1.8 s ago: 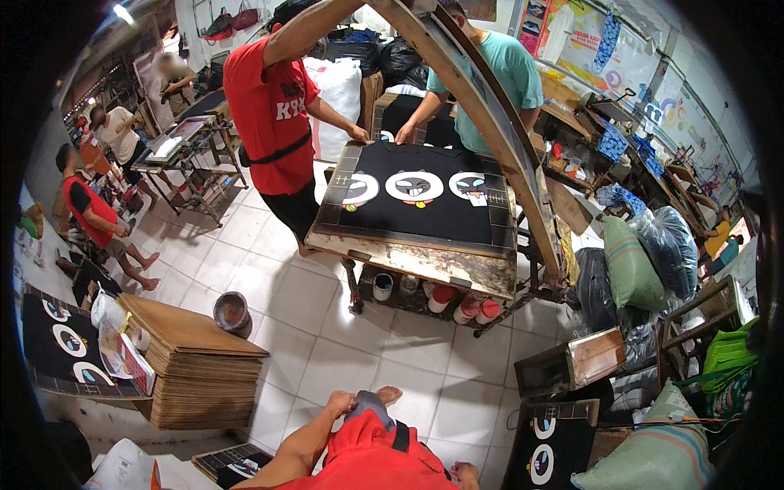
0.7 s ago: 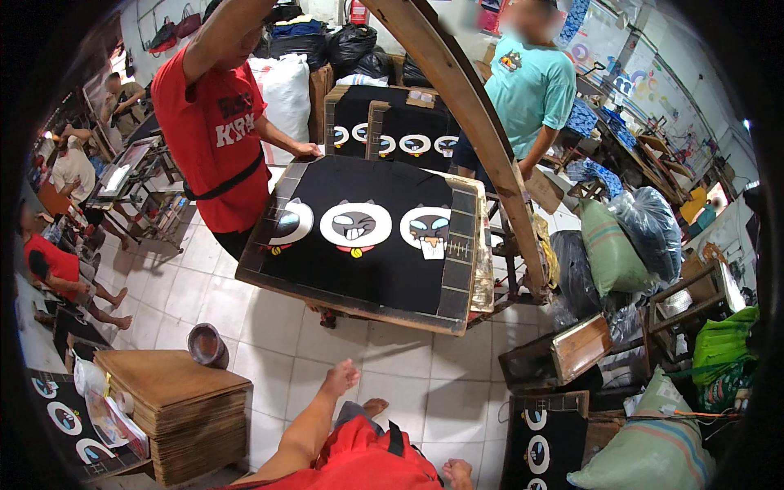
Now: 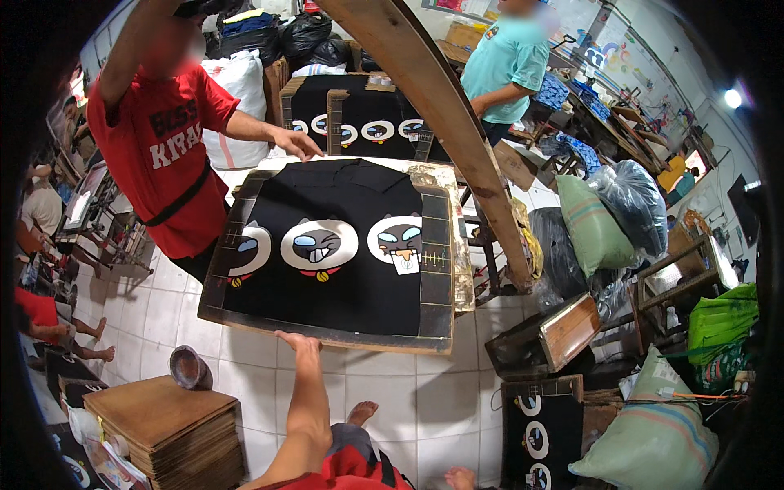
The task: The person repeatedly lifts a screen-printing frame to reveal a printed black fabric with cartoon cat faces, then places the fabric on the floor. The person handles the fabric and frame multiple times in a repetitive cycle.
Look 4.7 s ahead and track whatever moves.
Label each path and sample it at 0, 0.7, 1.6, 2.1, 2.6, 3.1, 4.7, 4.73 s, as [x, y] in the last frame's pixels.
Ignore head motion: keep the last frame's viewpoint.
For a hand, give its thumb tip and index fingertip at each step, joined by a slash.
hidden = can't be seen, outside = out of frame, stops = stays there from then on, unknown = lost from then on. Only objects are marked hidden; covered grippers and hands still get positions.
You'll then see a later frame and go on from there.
board with black cat-print fabric: [325, 247] [342, 438] outside outside outside outside outside outside
left hand: [276, 331]/[297, 325] [272, 446]/[291, 428] [308, 459]/[340, 452] [320, 449]/[353, 445] [330, 425]/[365, 433] [386, 407]/[380, 416] [338, 432]/[323, 429] [336, 431]/[322, 428]
right hand: [451, 471]/[449, 470] [466, 434]/[467, 432] outside unknown

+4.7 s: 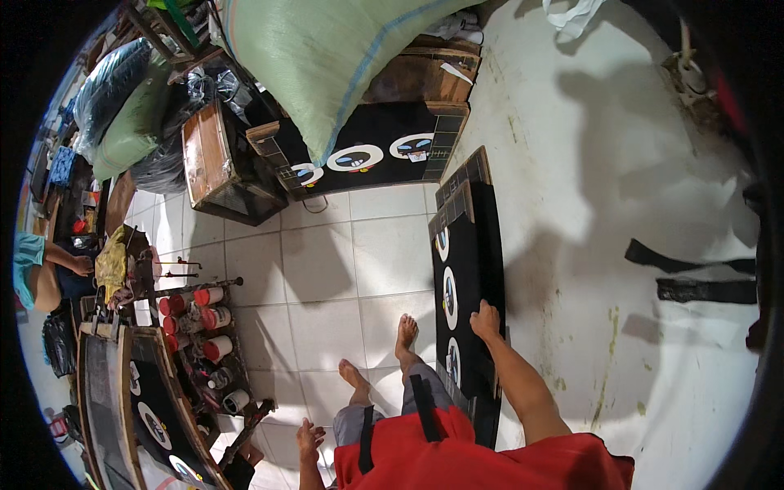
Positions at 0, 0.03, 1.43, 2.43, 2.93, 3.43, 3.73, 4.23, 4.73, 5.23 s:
board with black cat-print fabric: [463, 292] [463, 290] [467, 257] [463, 246] stops
left hand: [305, 418]/[314, 424] [303, 419]/[312, 425] [298, 418]/[308, 424] [295, 392]/[303, 398] [264, 393]/[272, 398] [298, 414]/[303, 416] [317, 421]/[323, 422] [354, 433]/[363, 436] [340, 438]/[348, 437] [303, 424]/[311, 423]
right hand: [475, 315]/[482, 306] [475, 311]/[482, 301] [478, 276]/[487, 269] [436, 324]/[444, 312] [424, 443]/[431, 440] [441, 389]/[446, 386] [457, 385]/[461, 383] [462, 339]/[463, 341] [446, 346]/[447, 345] [406, 334]/[407, 336]

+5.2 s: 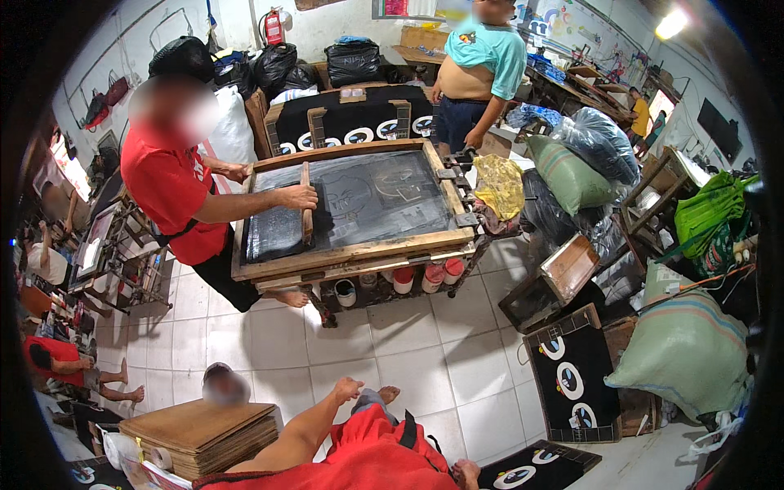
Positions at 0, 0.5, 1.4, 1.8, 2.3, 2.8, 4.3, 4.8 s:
board with black cat-print fabric: hidden hidden [347, 222] [342, 208] [333, 211] [358, 356] [598, 399] [622, 431]
left hand: [364, 383]/[359, 388] [354, 387]/[350, 393] [343, 247]/[349, 247] [339, 253]/[340, 256] [329, 268]/[324, 272] [310, 444]/[306, 446] unknown
right hand: [459, 460]/[457, 461] [458, 448]/[457, 448] [467, 443]/[470, 440] [467, 434]/[469, 433] [481, 423]/[482, 421] [536, 401]/[524, 405] unknown

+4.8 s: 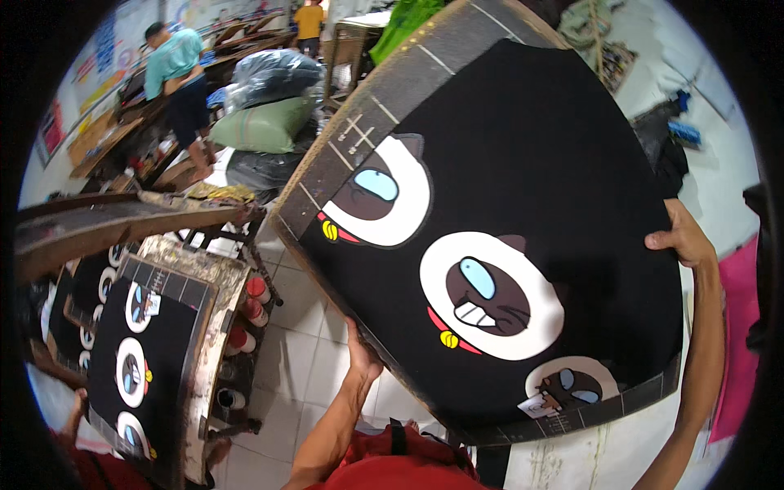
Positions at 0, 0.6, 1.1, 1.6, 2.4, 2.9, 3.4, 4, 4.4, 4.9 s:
board with black cat-print fabric: [508, 251] [441, 359] [457, 444] [469, 454] [476, 450] [476, 450] stops
left hand: [345, 321]/[377, 314] [301, 416]/[294, 425] [341, 418]/[337, 421] [319, 459]/[313, 461] [336, 455]/[329, 458] [340, 451]/[335, 453] [337, 454]/[332, 456] [351, 452]/[346, 454] [344, 448]/[341, 451] [332, 419]/[331, 422]
right hand: [642, 245]/[638, 210] [465, 393]/[467, 385] [469, 459]/[473, 456] [473, 477]/[476, 475] [485, 472]/[487, 471] [486, 472]/[489, 470] [486, 474]/[487, 473] [493, 469]/[500, 468] [480, 466]/[488, 463] [465, 440]/[470, 439]

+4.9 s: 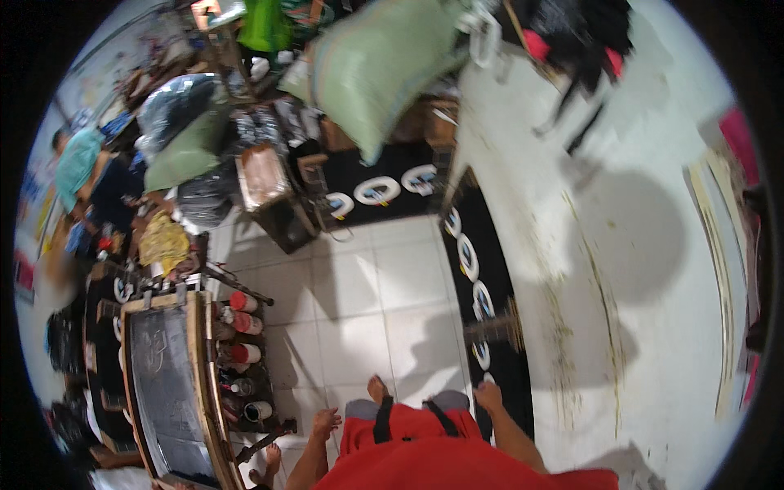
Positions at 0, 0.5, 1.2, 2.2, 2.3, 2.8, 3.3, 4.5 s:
board with black cat-print fabric: hidden hidden hidden hidden hidden hidden [179, 408] [153, 421]
left hand: [335, 408]/[337, 411] [341, 391]/[343, 395] [394, 408]/[396, 414] [327, 400]/[333, 403] [332, 402]/[338, 405] [336, 399]/[342, 402] [217, 412]/[221, 407] [199, 428]/[200, 432]
right hand: [475, 392]/[481, 389] [473, 354]/[476, 354] [450, 304]/[453, 304] [403, 310]/[405, 309] [408, 311]/[410, 311] [407, 309]/[408, 308] [426, 301]/[428, 301] [374, 293]/[375, 291]

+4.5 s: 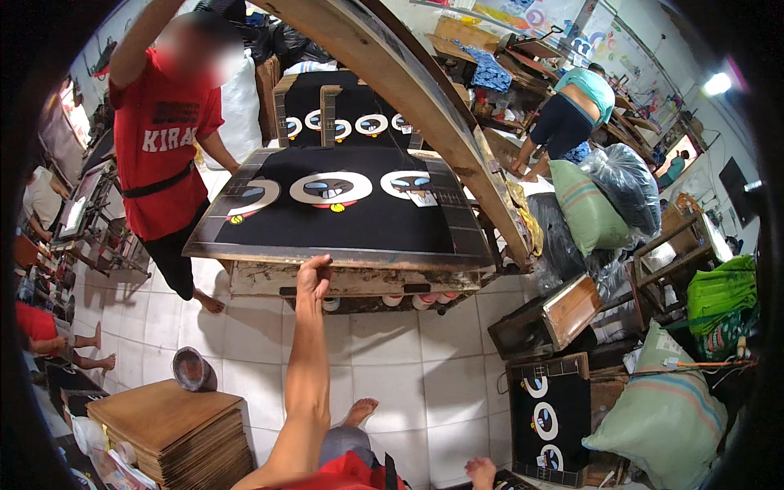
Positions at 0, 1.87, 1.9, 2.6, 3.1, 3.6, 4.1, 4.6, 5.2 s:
board with black cat-print fabric: [336, 200] [603, 473] [602, 476] outside outside outside outside outside outside
left hand: [325, 261]/[321, 263] [458, 392]/[473, 425] [460, 392]/[474, 426] [520, 380]/[519, 406] [522, 379]/[516, 402] [516, 376]/[515, 400] [513, 378]/[510, 400] [512, 379]/[510, 399] [426, 397]/[406, 393]

